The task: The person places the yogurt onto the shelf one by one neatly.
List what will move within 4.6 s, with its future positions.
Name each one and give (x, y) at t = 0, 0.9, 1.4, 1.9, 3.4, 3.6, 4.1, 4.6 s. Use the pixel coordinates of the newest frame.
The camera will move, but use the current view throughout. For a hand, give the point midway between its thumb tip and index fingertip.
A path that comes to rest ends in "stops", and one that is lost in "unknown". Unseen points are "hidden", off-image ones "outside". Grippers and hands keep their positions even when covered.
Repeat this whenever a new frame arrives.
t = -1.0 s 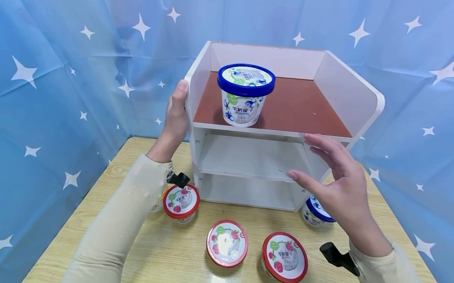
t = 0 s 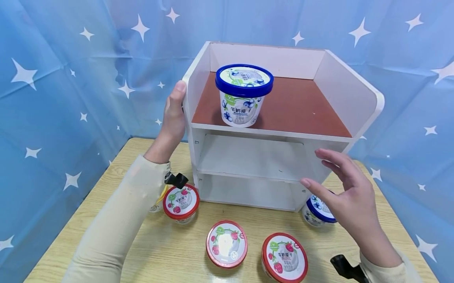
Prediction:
right hand: (317, 169) (320, 175) (323, 179) (326, 181) (337, 183) (337, 183) (336, 187) (333, 190)

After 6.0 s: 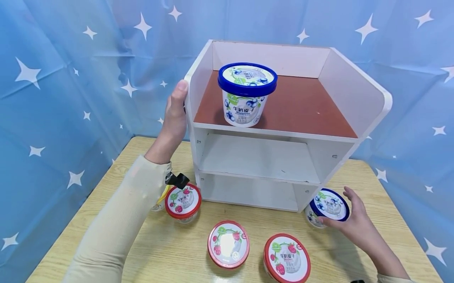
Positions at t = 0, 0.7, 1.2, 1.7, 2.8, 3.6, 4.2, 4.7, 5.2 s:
blue-lidded blueberry yogurt cup: (327, 209) (327, 209) (327, 209) (326, 209) (330, 210) (336, 208) (340, 208) stops
right hand: (340, 202) (341, 206) (337, 210) (336, 213) (341, 215) (346, 212) (349, 209) (349, 210) (351, 214)

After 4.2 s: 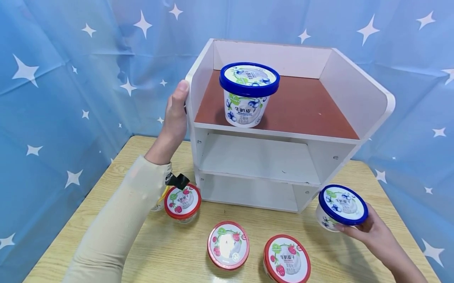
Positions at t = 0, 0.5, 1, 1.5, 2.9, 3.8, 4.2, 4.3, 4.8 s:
blue-lidded blueberry yogurt cup: (340, 209) (341, 211) (341, 210) (342, 207) (341, 201) (332, 189) (331, 184) (330, 184) (331, 178)
right hand: (350, 210) (350, 211) (351, 215) (353, 210) (351, 206) (343, 194) (341, 189) (341, 188) (340, 185)

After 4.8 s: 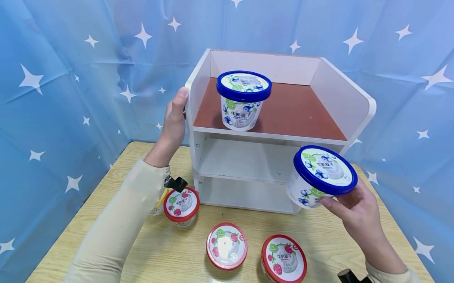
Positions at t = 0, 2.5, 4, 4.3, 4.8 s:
blue-lidded blueberry yogurt cup: (321, 177) (331, 140) (327, 120) (325, 118) (322, 116)
right hand: (330, 182) (339, 148) (339, 125) (337, 123) (333, 122)

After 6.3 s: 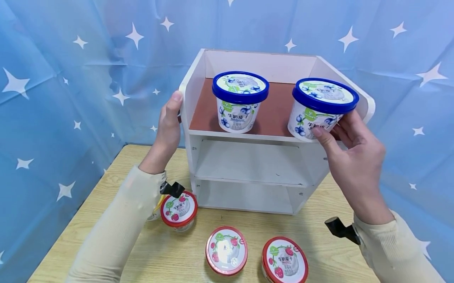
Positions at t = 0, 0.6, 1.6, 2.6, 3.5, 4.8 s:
left hand: (194, 96) (194, 98) (194, 96) (196, 86) stops
right hand: (328, 116) (327, 113) (334, 115) (366, 141) (328, 184) (300, 229)

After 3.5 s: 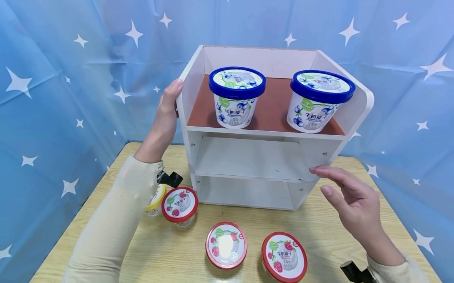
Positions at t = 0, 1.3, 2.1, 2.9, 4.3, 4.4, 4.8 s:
red-lidded strawberry yogurt cup: (284, 258) (284, 258) (284, 258) (283, 256) (284, 241) (283, 239) (279, 231)
right hand: (326, 179) (299, 225) (298, 243) (294, 253) (291, 241) (291, 238) (288, 231)

